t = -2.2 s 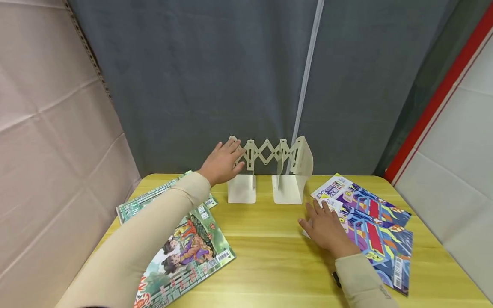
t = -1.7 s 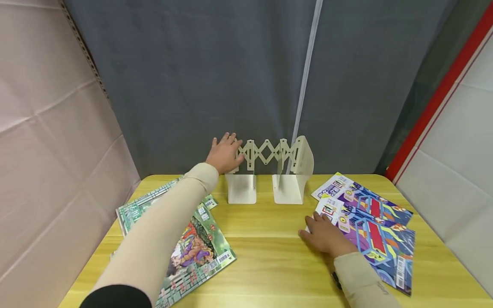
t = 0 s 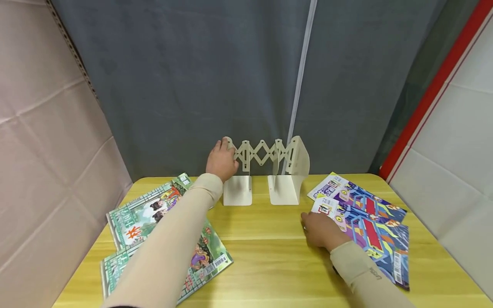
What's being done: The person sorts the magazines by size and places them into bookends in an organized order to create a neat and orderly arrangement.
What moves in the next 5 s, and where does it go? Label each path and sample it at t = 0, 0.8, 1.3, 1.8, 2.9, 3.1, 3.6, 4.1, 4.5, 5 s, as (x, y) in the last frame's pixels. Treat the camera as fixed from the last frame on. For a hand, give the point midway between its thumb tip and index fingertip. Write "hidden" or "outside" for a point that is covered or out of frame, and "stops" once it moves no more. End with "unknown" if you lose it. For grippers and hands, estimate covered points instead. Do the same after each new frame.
purple-blue magazine with yellow back: (365, 238) (366, 238) (366, 237) (367, 238) (336, 228) (336, 228) (330, 223) (320, 216) (312, 213) (300, 209)
right hand: (307, 232) (310, 226) (313, 221) (316, 216) (317, 206) (318, 205) (314, 201) (313, 195) (312, 191) (305, 188)

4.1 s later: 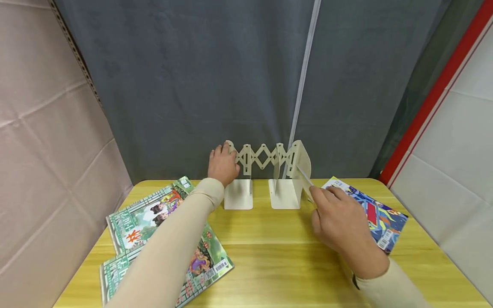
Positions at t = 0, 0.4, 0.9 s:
purple-blue magazine with yellow back: (322, 221) (314, 217) (303, 213)
right hand: (315, 199) (314, 196) (308, 192)

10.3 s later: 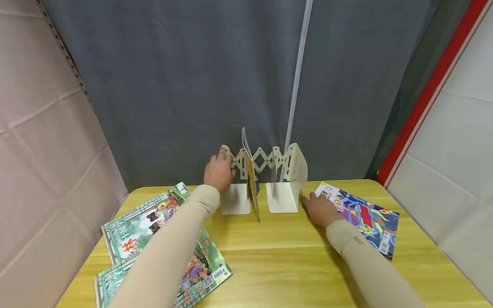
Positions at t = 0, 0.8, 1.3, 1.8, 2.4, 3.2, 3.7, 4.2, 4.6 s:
purple-blue magazine with yellow back: (356, 215) (357, 215) (356, 215) (353, 215) (355, 216) (352, 213) (349, 209) (344, 205) (340, 202)
right hand: (307, 206) (311, 203) (312, 201) (313, 197) (316, 195) (323, 191) (332, 187) (335, 185) (338, 185)

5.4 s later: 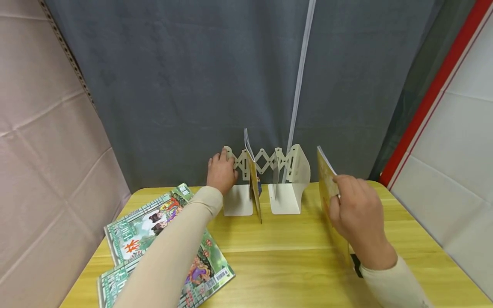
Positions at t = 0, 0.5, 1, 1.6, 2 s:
purple-blue magazine with yellow back: (331, 203) (320, 202) (301, 201) (286, 200) hidden
right hand: (342, 188) (333, 192) (314, 191) (299, 190) unknown

